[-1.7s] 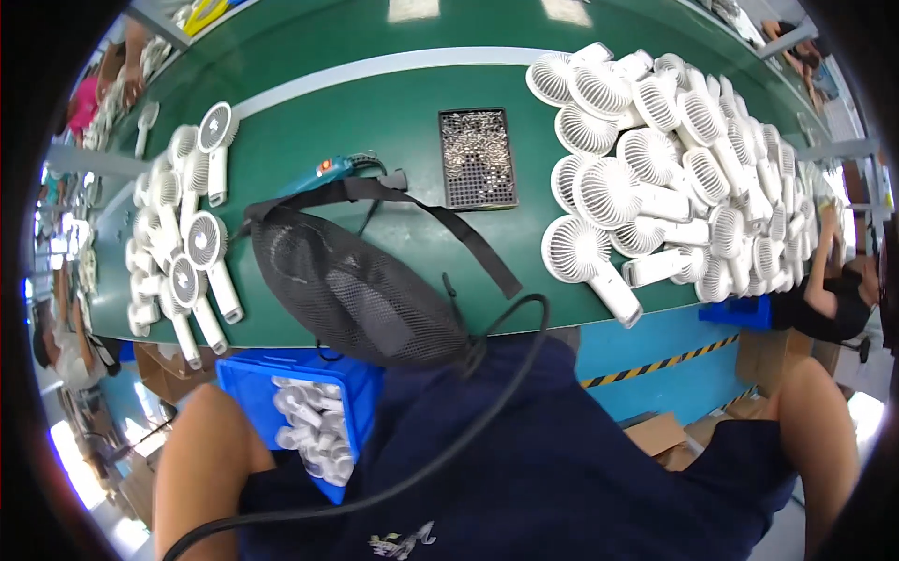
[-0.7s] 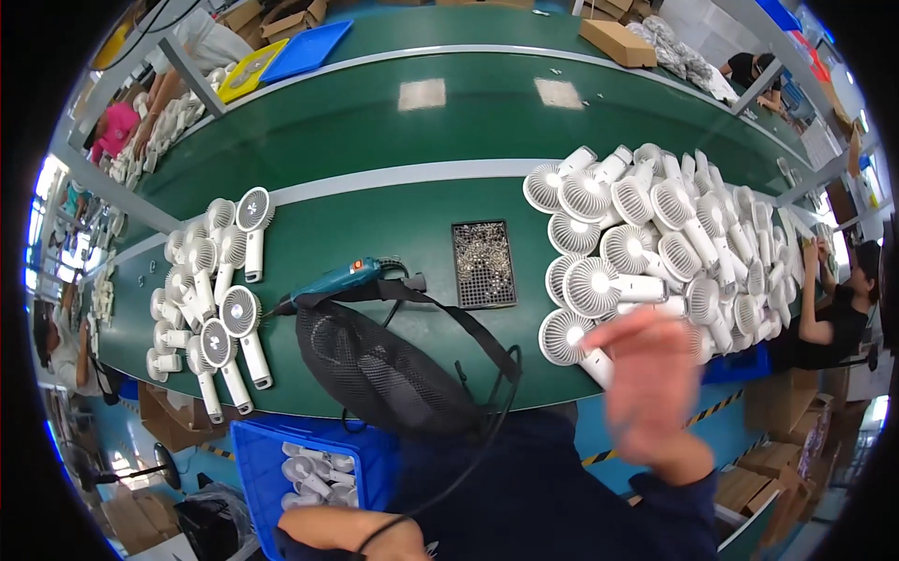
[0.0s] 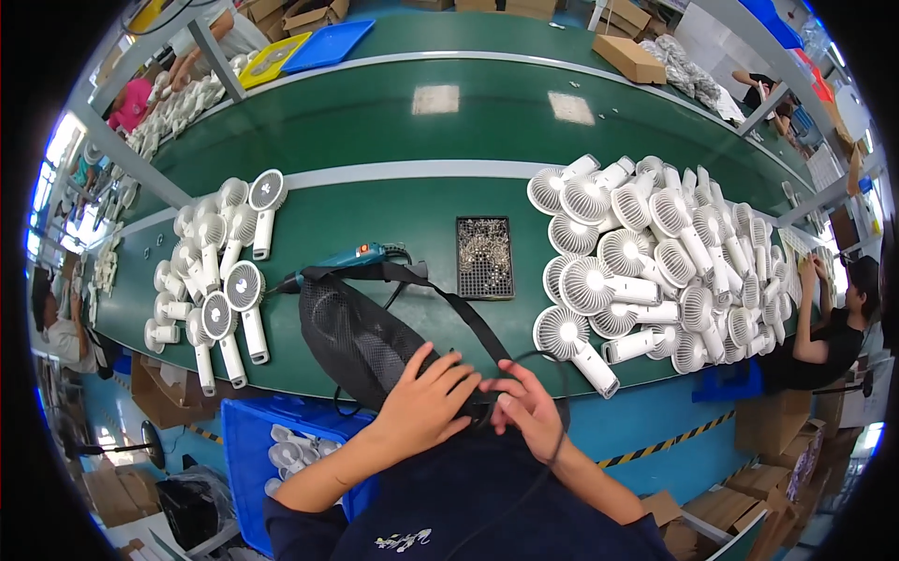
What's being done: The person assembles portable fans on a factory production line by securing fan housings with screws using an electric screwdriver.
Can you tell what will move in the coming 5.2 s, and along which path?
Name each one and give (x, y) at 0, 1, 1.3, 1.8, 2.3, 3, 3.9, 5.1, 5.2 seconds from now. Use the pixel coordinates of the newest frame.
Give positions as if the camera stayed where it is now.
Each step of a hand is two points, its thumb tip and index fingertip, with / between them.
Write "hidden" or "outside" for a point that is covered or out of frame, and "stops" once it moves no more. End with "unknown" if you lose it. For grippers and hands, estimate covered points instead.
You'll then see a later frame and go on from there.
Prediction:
black mesh waist bag: (368, 344) (364, 333) (326, 351) (279, 413) (207, 522) (276, 534) (391, 556) hidden hidden
left hand: (467, 418)/(476, 379) (346, 352)/(375, 383) (317, 409)/(244, 396) (132, 440)/(162, 411) unknown
right hand: (502, 398)/(501, 370) (402, 404)/(419, 389) (230, 379)/(256, 368) (107, 462)/(129, 437) (311, 525)/(254, 459) (314, 520)/(332, 559) (676, 400)/(660, 418) (594, 464)/(593, 468) (591, 464)/(593, 467)

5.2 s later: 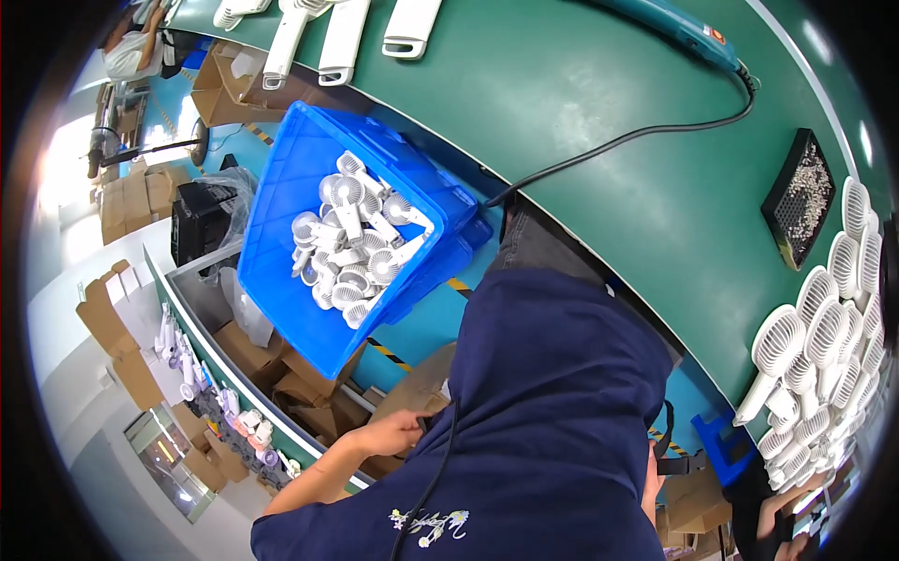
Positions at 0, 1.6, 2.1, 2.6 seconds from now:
left hand: (427, 442)/(432, 429) (337, 253)/(330, 247) (443, 295)/(460, 304) (584, 322)/(583, 335)
right hand: (648, 446)/(643, 447) (676, 424)/(701, 395) (651, 411)/(654, 362) (630, 428)/(643, 394)

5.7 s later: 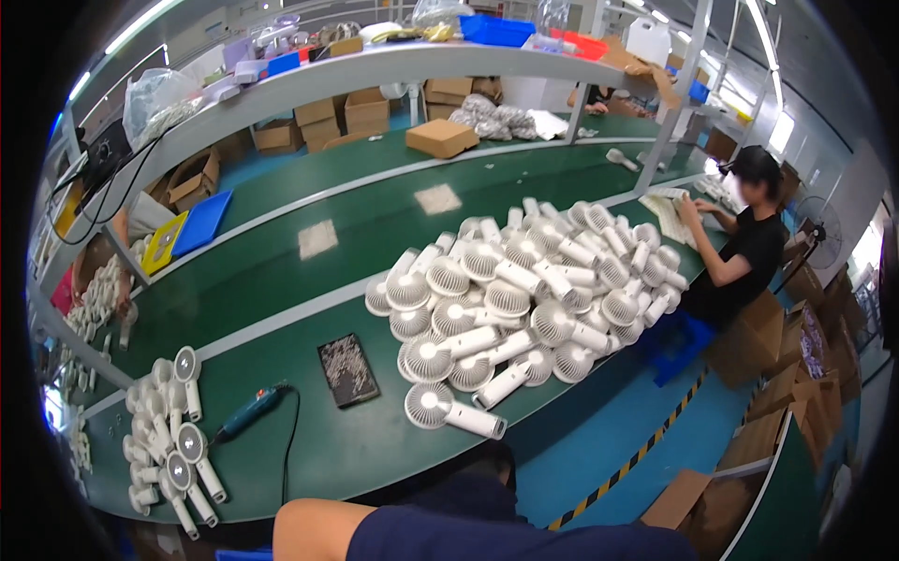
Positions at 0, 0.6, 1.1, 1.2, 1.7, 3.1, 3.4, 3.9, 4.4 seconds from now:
right hand: outside outside outside outside (476, 499)/(467, 496) (458, 455)/(461, 452) (479, 475)/(478, 469) (462, 498)/(463, 482) (287, 483)/(279, 471)

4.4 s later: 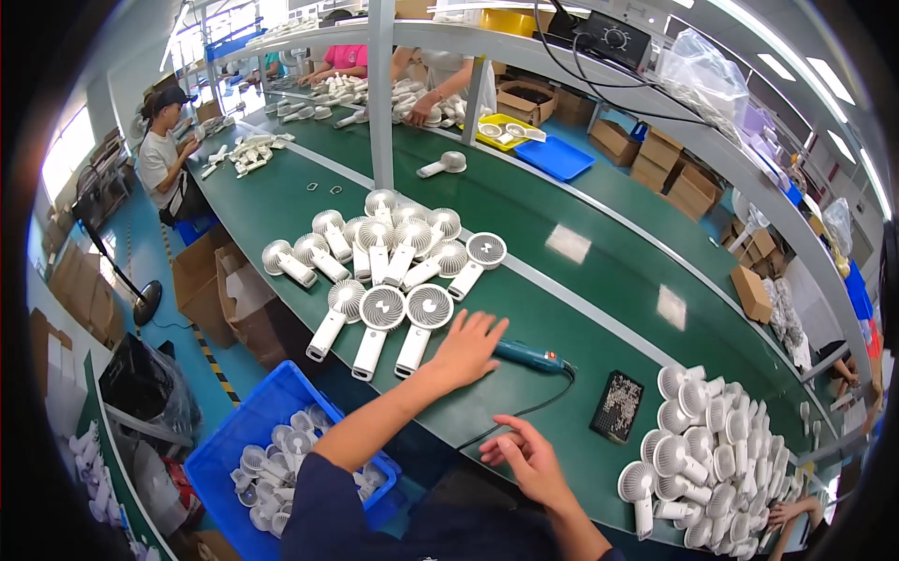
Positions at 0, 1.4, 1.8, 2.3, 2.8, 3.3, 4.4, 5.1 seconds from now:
teal electric screwdriver: (525, 356) (543, 434) (555, 436) (569, 438) (564, 422) (569, 421) (572, 421) (564, 420)
white handheld fan: (444, 164) (459, 168) (462, 174) (441, 193) (412, 330) (423, 388) hidden hidden
pair of white fans with grey grilles: (402, 318) (402, 318) (402, 318) (402, 318) (402, 306) (409, 360) hidden hidden
white handheld fan: (340, 311) (340, 311) (340, 311) (340, 311) (340, 311) (340, 311) (340, 311) (278, 254)
left hand: (495, 357)/(502, 325) (449, 184)/(440, 162) (456, 189)/(444, 175) (424, 213)/(417, 193) (418, 358)/(389, 341) (408, 417)/(392, 391) (327, 355)/(300, 332) (328, 256)/(295, 256)
right hand: (502, 441)/(495, 421) (545, 459)/(555, 450) (551, 479)/(557, 475) (566, 453)/(560, 462) (563, 441)/(557, 442) (567, 437)/(561, 441) stops

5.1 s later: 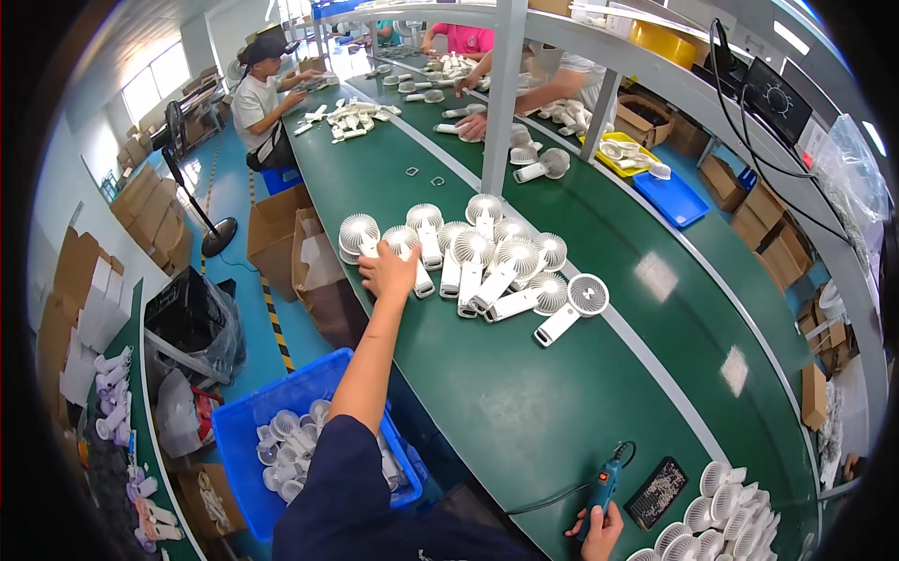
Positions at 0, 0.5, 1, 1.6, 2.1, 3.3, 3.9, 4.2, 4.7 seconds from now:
white handheld fan: (361, 238) (365, 232) (362, 234) (358, 276) (299, 413) hidden hidden hidden hidden
pair of white handheld fans: (389, 251) (393, 248) (392, 248) (393, 289) (328, 413) hidden hidden hidden hidden
two stacked white handheld fans: (548, 165) (548, 165) (548, 165) (548, 165) (548, 165) (573, 183) (604, 195) (419, 218) (412, 234)
left hand: (416, 253)/(380, 244) (406, 273)/(381, 246) (398, 278)/(379, 262) (393, 331)/(375, 313) (340, 446)/(322, 439) (555, 204)/(552, 175) (579, 213)/(576, 196) (414, 246)/(404, 232) (426, 264)/(387, 235)
right hand: (597, 505)/(590, 510) (595, 505)/(587, 511) (594, 504)/(584, 510) (594, 505)/(586, 505) (594, 506)/(586, 507) (571, 532)/(568, 531) (588, 529)/(579, 529) (594, 512)/(583, 516) (592, 510)/(582, 514)

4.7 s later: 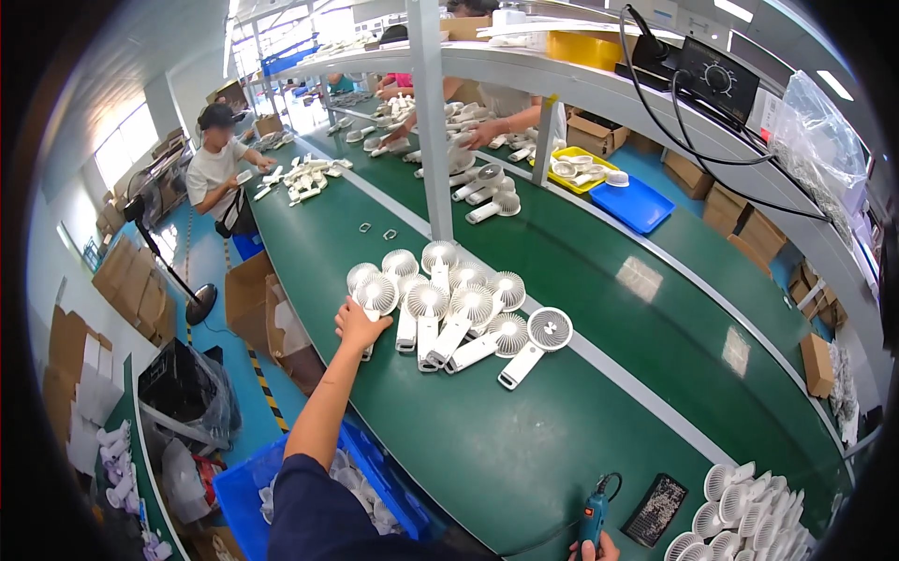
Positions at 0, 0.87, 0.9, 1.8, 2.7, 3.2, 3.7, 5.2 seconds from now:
teal electric screwdriver: (591, 522) hidden hidden hidden (608, 513) (618, 518) (618, 514) (614, 503)
bunch of three white handheld fans: (490, 194) (493, 197) (493, 197) (512, 205) (303, 485) (347, 489) hidden hidden
bunch of white handheld fans: (469, 327) (469, 327) (469, 327) (469, 327) (469, 327) (469, 327) (472, 327) (544, 353)
left hand: (389, 322)/(347, 298) (494, 229)/(473, 193) (493, 228)/(472, 192) (512, 234)/(495, 209) (333, 513)/(300, 503) (372, 502)/(335, 492) (472, 365)/(464, 337) (525, 397)/(521, 362)
right hand: (589, 538)/(580, 542) outside outside outside (605, 525)/(596, 526) (621, 530)/(605, 522) (621, 527)/(605, 510) (617, 516)/(595, 508)

